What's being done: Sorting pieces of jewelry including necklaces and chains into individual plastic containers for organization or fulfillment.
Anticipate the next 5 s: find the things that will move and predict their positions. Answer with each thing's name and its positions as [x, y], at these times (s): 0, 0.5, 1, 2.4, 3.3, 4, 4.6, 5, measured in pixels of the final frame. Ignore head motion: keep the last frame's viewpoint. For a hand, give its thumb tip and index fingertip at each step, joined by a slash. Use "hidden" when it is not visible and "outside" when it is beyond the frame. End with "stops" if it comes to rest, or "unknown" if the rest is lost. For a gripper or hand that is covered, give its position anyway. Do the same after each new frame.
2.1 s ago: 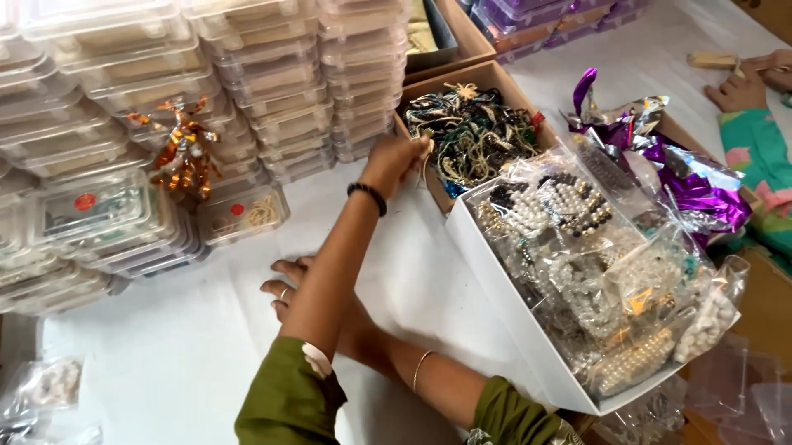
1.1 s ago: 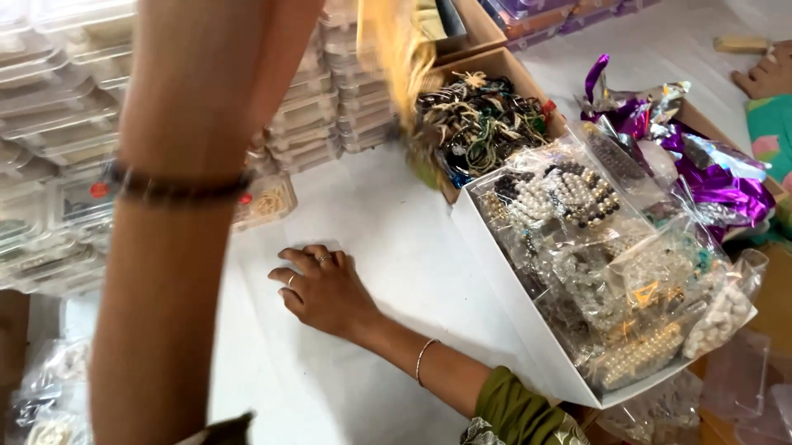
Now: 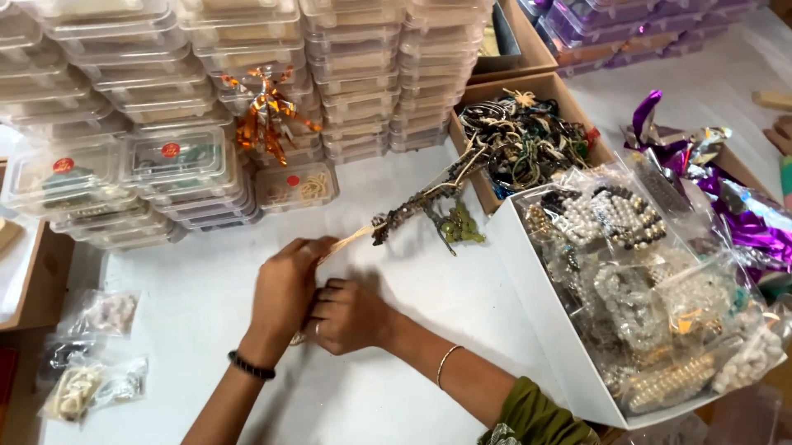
gold multi-strand necklace: [344, 244] [317, 289] [278, 298] [290, 299] [314, 232] [312, 236] stops
dark bead necklace: [405, 213] [396, 219] [381, 216] [375, 199] stops
left hand: [317, 263]/[333, 240] [293, 311]/[301, 287] [207, 304]/[210, 267] [280, 297]/[286, 255] [197, 287]/[198, 274] [222, 300]/[238, 270] [265, 306]/[274, 284] [273, 300]/[273, 290]
right hand: [314, 322]/[322, 320] [435, 206]/[419, 204] [402, 222]/[402, 214] [302, 270]/[301, 259] [449, 164]/[449, 169] [360, 228]/[361, 227] [345, 276]/[327, 269] [329, 293]/[323, 284]

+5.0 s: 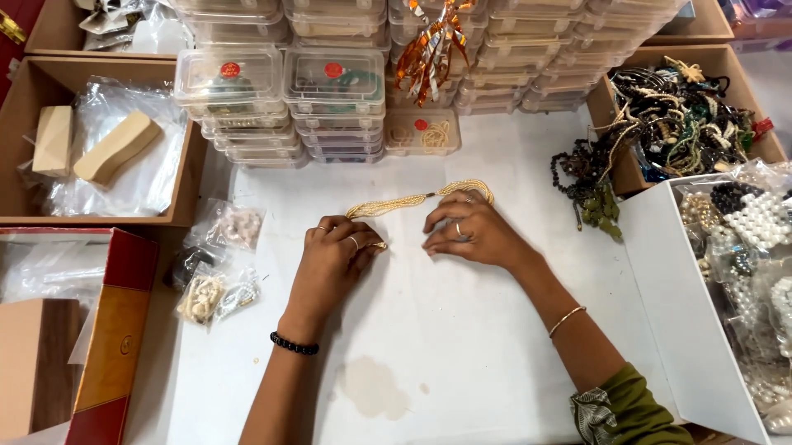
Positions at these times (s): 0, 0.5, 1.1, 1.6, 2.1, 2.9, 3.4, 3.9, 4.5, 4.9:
gold multi-strand necklace: [422, 197] [421, 198] [424, 249] [440, 214] [431, 189] [504, 219] [486, 248] [439, 267] [436, 274] [423, 183]
left hand: [375, 252]/[377, 242] [394, 261]/[392, 243] [432, 283]/[454, 282] [412, 252]/[422, 247] [336, 221]/[354, 219] [330, 224]/[334, 220] [467, 282]/[467, 291] [472, 344]/[491, 333] [496, 362]/[503, 336] [340, 252]/[370, 225]
right hand: [431, 257]/[426, 247] [399, 256]/[402, 245] [432, 188]/[450, 172] [490, 146]/[512, 134] [538, 114]/[559, 106] [637, 137]/[649, 121] [591, 126]/[603, 126] [406, 208]/[412, 199] [389, 216]/[382, 205] [478, 132]/[482, 126]

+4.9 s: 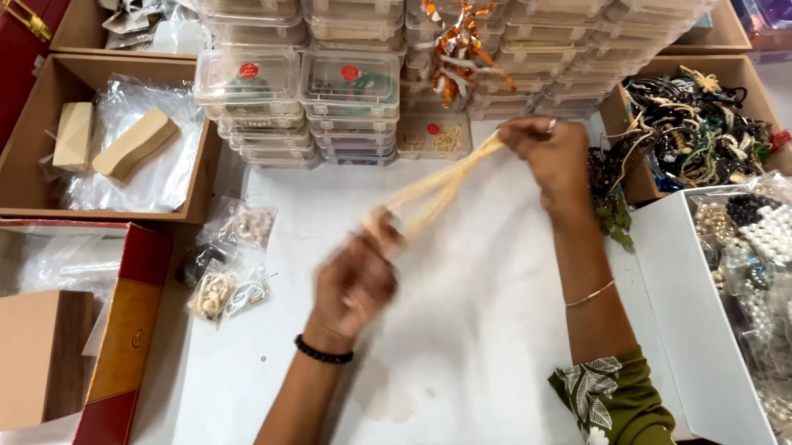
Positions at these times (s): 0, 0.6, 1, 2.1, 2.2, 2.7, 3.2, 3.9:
gold multi-strand necklace: [439, 185] [424, 204] [414, 205] [377, 202] [385, 205] [404, 216] [439, 217] [392, 218]
left hand: [356, 250]/[387, 225] [377, 218]/[375, 170] [401, 220]/[383, 177] [386, 216]/[385, 191] [393, 218]/[387, 203] [371, 202]/[386, 219] [416, 237]/[413, 268] [377, 212]/[402, 228]
right hand: [496, 137]/[500, 130] [470, 156]/[475, 143] [466, 183]/[472, 165] [403, 205]/[406, 195] [402, 203]/[405, 195] [458, 160]/[466, 155] [501, 124]/[512, 122] [425, 195]/[435, 185]

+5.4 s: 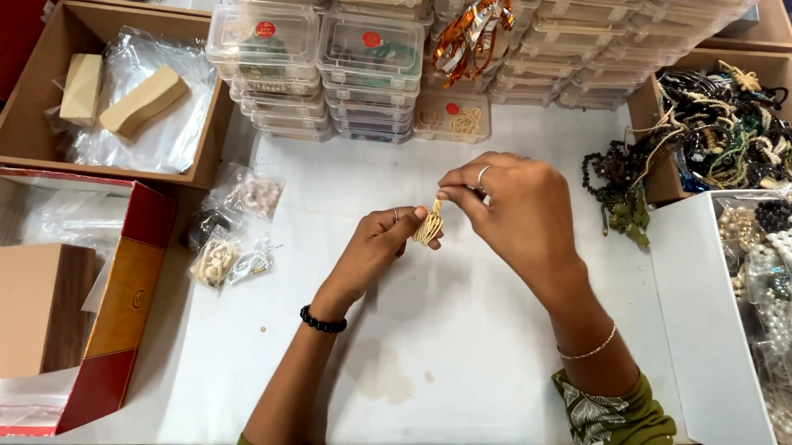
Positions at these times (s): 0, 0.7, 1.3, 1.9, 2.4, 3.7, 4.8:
gold multi-strand necklace: [428, 225] [422, 211] [396, 184] [406, 191] [435, 221] [449, 215] [456, 219]
left hand: [422, 208]/[436, 235] [412, 198]/[433, 221] [384, 182]/[412, 189] [407, 201]/[422, 198] [431, 220]/[422, 243] [413, 205]/[443, 228] [417, 205]/[450, 225]
right hand: [445, 188]/[447, 180] [431, 187]/[433, 177] [405, 213]/[404, 207] [397, 231]/[387, 147] [418, 244]/[409, 219] [437, 230]/[433, 209] [440, 234]/[442, 216]

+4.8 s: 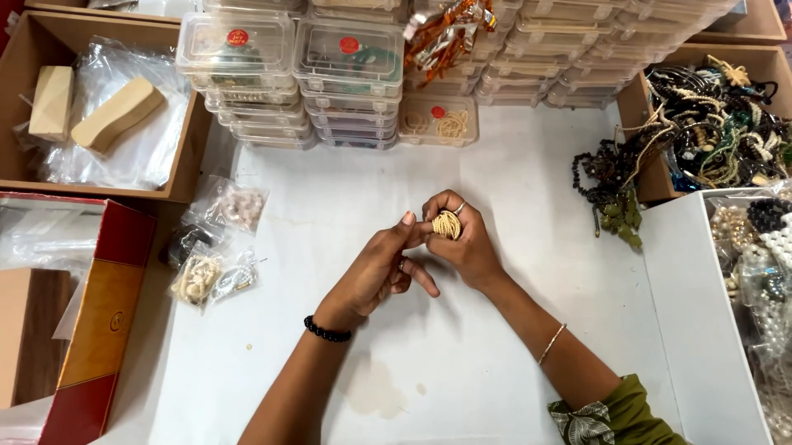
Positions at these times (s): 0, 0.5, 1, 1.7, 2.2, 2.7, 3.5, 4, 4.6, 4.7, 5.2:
gold multi-strand necklace: [445, 225] [444, 221] [441, 221] [467, 234] [479, 209] hidden hidden hidden [427, 257] [425, 255] [445, 247]
clear plastic container with red sticker: hidden hidden hidden hidden hidden hidden outside outside [373, 222] [371, 221] [383, 226]
left hand: [405, 213]/[440, 231] [403, 214]/[432, 221] [393, 211]/[424, 226] [346, 207]/[370, 208] [344, 371]/[352, 345] outside outside outside [355, 217]/[348, 206] [361, 219]/[352, 205] [388, 238]/[345, 196]
right hand: [430, 240]/[432, 222] [426, 232]/[427, 213] [424, 229]/[421, 212] [471, 177]/[472, 202] [473, 165]/[488, 201] [493, 155]/[509, 168] [491, 166]/[501, 181] [478, 189]/[489, 221] [393, 270]/[429, 266] [394, 267]/[427, 262] [409, 250]/[449, 258]

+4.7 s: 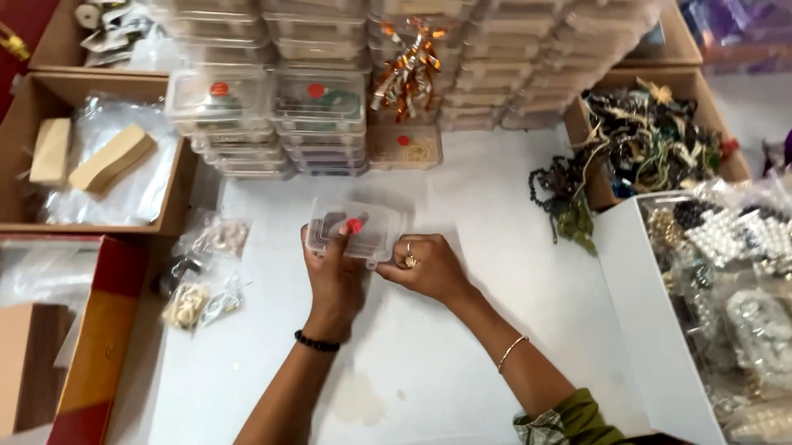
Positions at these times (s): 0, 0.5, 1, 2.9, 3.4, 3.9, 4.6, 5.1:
gold multi-strand necklace: [410, 261] [427, 250] [469, 240] [405, 269] [421, 265] stops
dark bead necklace: [556, 185] [556, 185] [556, 185] [556, 185] [556, 185] [524, 172] [492, 196] [538, 187]
clear plastic container with red sticker: [354, 231] [366, 235] [401, 253] stops
left hand: [343, 228]/[334, 217] [369, 243]/[328, 210] [407, 292]/[383, 207] [425, 390]/[401, 336] unknown
right hand: [379, 272]/[409, 265] [392, 255]/[430, 259] [473, 189]/[475, 228] [405, 244]/[409, 258] [491, 167]/[493, 156] [463, 183]/[461, 167] [508, 192]/[512, 179] [566, 156]/[570, 149]

